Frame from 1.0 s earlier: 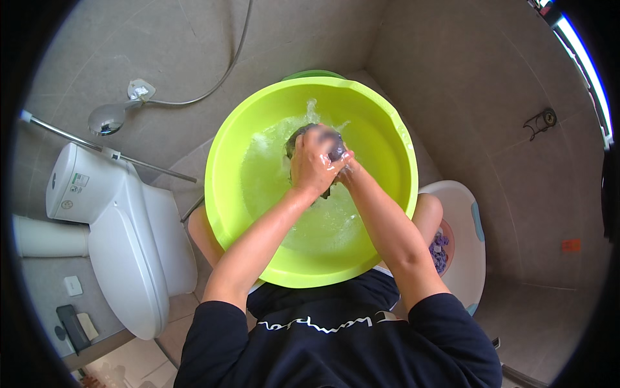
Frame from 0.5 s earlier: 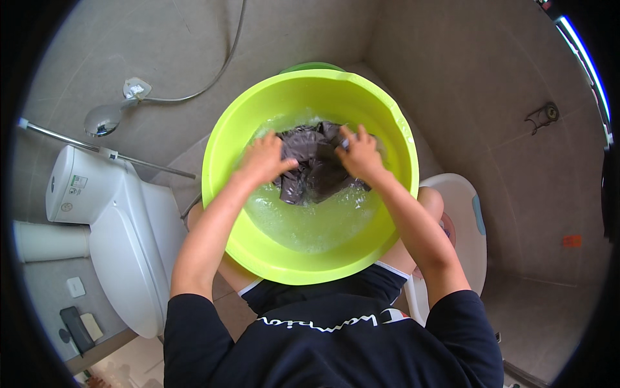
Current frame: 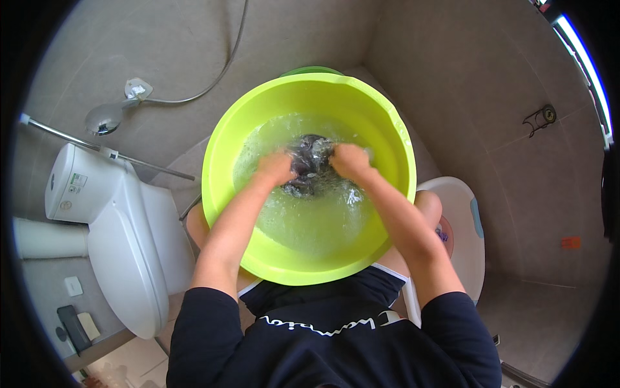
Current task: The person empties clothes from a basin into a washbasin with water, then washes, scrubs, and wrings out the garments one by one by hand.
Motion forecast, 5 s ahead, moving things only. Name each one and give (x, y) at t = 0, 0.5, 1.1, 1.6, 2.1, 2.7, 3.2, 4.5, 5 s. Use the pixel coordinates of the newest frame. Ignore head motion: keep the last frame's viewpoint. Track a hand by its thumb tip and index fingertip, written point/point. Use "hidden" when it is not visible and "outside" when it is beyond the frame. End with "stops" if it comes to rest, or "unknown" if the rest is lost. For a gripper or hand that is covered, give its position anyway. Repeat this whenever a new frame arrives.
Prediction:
dark gray garment with light blue lining: (310, 163) (322, 120) (310, 153) (310, 150) (303, 112) (317, 130) (300, 129) (324, 155) (320, 149)
left hand: (292, 173)/(290, 154) (271, 129)/(275, 114) (295, 174)/(299, 151) (266, 151)/(260, 147) (317, 98)/(301, 80) (301, 117)/(311, 102) (254, 116)/(293, 109) (315, 132)/(318, 120) (307, 124)/(305, 126)
right hand: (334, 155)/(338, 153) (396, 39)/(393, 50) (326, 165)/(321, 147) (358, 127)/(361, 134) (329, 67)/(308, 85) (345, 100)/(318, 102) (320, 124)/(312, 119) (327, 128)/(314, 141) (338, 117)/(320, 122)

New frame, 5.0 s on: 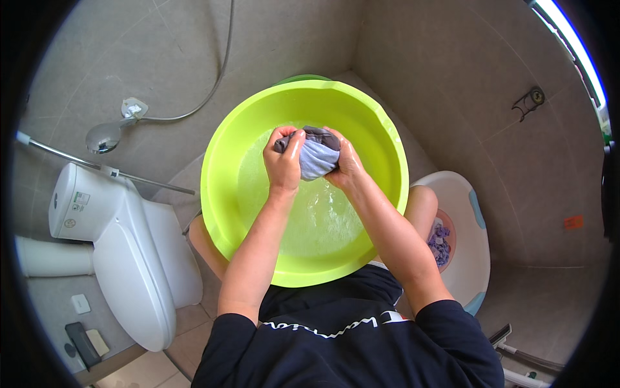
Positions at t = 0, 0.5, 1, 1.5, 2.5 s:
dark gray garment with light blue lining: (315, 152) (306, 161) (300, 193) (296, 211) (293, 214)
left hand: (301, 129)/(299, 131) (292, 140)/(304, 140) (302, 159)/(319, 167) (308, 173)/(307, 190) (305, 197)/(300, 208)
right hand: (330, 120)/(313, 126) (314, 147)/(316, 141) (302, 194)/(304, 177) (302, 232)/(303, 221) (292, 257)/(292, 244)

